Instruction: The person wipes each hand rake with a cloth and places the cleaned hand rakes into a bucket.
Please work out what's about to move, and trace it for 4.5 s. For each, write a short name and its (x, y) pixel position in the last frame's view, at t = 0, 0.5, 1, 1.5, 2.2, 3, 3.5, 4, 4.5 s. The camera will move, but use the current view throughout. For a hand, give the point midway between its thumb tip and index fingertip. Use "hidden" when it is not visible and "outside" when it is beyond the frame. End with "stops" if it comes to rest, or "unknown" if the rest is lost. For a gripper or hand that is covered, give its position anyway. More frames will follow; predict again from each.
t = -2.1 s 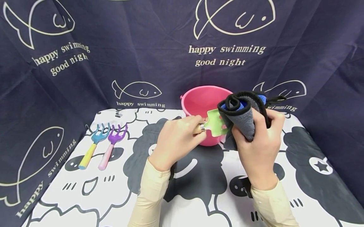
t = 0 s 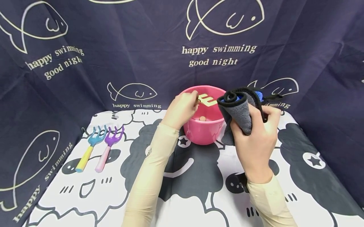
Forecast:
green hand fork with wooden handle: (202, 100) hidden hidden hidden (196, 117) stops
purple hand rake with pink handle: (109, 147) (109, 147) (109, 147) (109, 147) (109, 147) (109, 147) (109, 143) (109, 143) (112, 134)
gray and blue cloth: (241, 108) (238, 110) (237, 110) (235, 109) (232, 110) (225, 115) (220, 116) stops
left hand: (200, 102) (204, 108) (208, 114) (208, 114) (197, 105) (130, 136) (111, 148) (108, 148) (113, 139)
right hand: (245, 110) (243, 112) (241, 113) (240, 112) (237, 113) (230, 114) (225, 116) stops

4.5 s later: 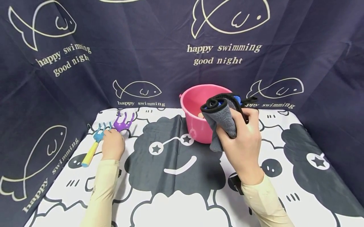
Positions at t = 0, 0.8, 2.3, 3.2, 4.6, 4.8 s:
purple hand rake with pink handle: (118, 130) (148, 109) (232, 89) (231, 91) (205, 123) (205, 125)
left hand: (118, 135) (148, 112) (206, 131) stops

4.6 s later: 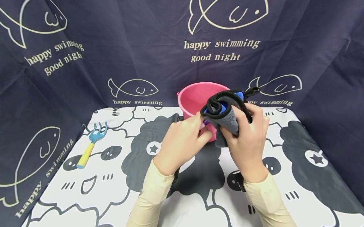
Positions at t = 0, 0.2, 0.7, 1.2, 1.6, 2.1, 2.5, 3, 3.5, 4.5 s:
purple hand rake with pink handle: (205, 123) (205, 124) (206, 124) (205, 123) (209, 123) (211, 123) (211, 124) (213, 124) (209, 122) (211, 123)
gray and blue cloth: (224, 112) (224, 112) (225, 112) (224, 112) (227, 110) (232, 108) (233, 109) (235, 109) (230, 108) (233, 109)
right hand: (229, 113) (228, 113) (228, 112) (226, 113) (231, 111) (236, 110) (237, 111) (240, 110) (235, 109) (239, 110)

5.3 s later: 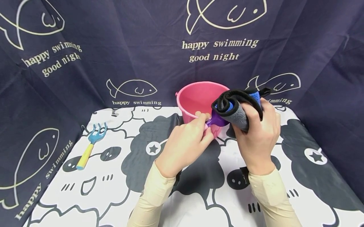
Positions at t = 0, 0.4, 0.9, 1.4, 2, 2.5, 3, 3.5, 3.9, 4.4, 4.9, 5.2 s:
purple hand rake with pink handle: (212, 122) (210, 119) (207, 118) (208, 118) (240, 94) (242, 95) (245, 97) (247, 95) (232, 109) (214, 127) stops
gray and blue cloth: (237, 107) (250, 105) (261, 106) (251, 110) (217, 116) (213, 121) (218, 115) (223, 113) (225, 111) (231, 110) (238, 108) (243, 107)
left hand: (212, 127) (210, 123) (206, 123) (207, 124) (203, 131) (205, 132) (209, 130) (213, 133) (213, 131) (214, 128) (213, 127) (211, 128)
right hand: (244, 106) (253, 104) (264, 103) (255, 109) (222, 118) (203, 127) (209, 119) (216, 114) (221, 113) (228, 109) (236, 105) (243, 102)

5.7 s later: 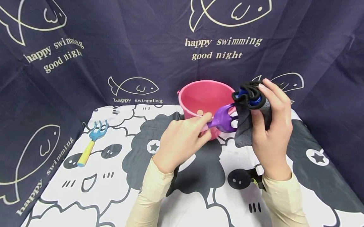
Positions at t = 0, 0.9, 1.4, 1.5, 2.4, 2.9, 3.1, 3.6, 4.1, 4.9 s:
purple hand rake with pink handle: (213, 123) (213, 124) (210, 120) (205, 116) (202, 101) hidden hidden hidden (196, 111) (196, 111)
gray and blue cloth: (250, 108) (258, 107) (259, 106) (259, 106) (249, 107) (248, 109) (247, 109) (243, 110) (237, 111) (229, 115)
left hand: (210, 126) (209, 125) (205, 125) (201, 121) (198, 98) (207, 106) (210, 105) (208, 103) (173, 103) (91, 143)
right hand: (260, 95) (270, 90) (273, 90) (272, 91) (261, 94) (259, 94) unknown

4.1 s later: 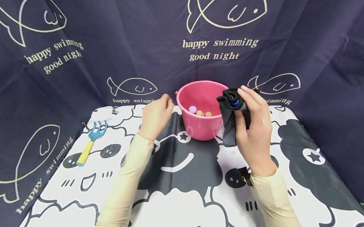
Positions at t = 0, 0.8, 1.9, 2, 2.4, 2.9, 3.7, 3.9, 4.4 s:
blue hand rake with yellow handle: (91, 143) (91, 143) (92, 139) (92, 139) (90, 136) (98, 129) (125, 117) (133, 115) (162, 115)
gray and blue cloth: (232, 110) (225, 114) (222, 115) (222, 116) (222, 116) (220, 116) (219, 117) (222, 116) (213, 117)
left hand: (171, 103) (90, 143) (95, 146) (95, 146) (92, 141) (101, 135) (129, 124) (137, 122) (161, 123)
right hand: (241, 98) (235, 102) (231, 104) (230, 104) (230, 105) (227, 105) (228, 106) (230, 105) (219, 107)

